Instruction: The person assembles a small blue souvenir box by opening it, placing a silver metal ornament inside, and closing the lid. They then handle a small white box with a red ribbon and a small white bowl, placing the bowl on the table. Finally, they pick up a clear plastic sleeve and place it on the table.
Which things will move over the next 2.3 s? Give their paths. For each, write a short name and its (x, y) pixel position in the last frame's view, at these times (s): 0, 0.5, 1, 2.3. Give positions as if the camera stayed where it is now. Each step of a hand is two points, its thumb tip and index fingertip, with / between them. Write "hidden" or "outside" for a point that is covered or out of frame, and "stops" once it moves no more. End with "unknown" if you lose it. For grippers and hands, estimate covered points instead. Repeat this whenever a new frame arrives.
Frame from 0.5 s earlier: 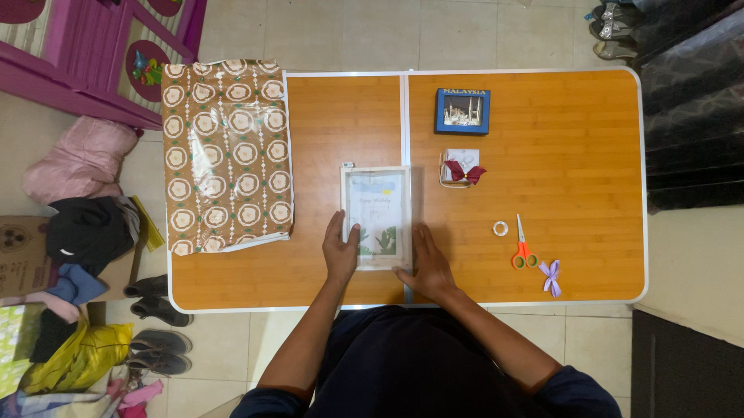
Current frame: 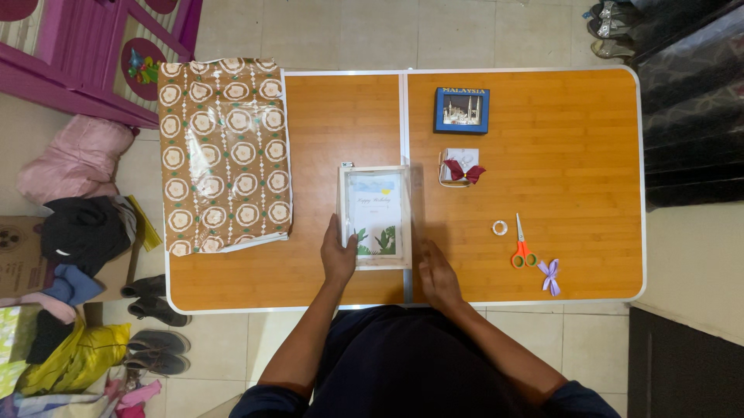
clear plastic sleeve: (418, 217) (445, 219) (445, 229) (454, 223)
right hand: (424, 263)/(427, 242) (437, 260)/(437, 244) (437, 272)/(433, 262) (407, 243)/(412, 225)

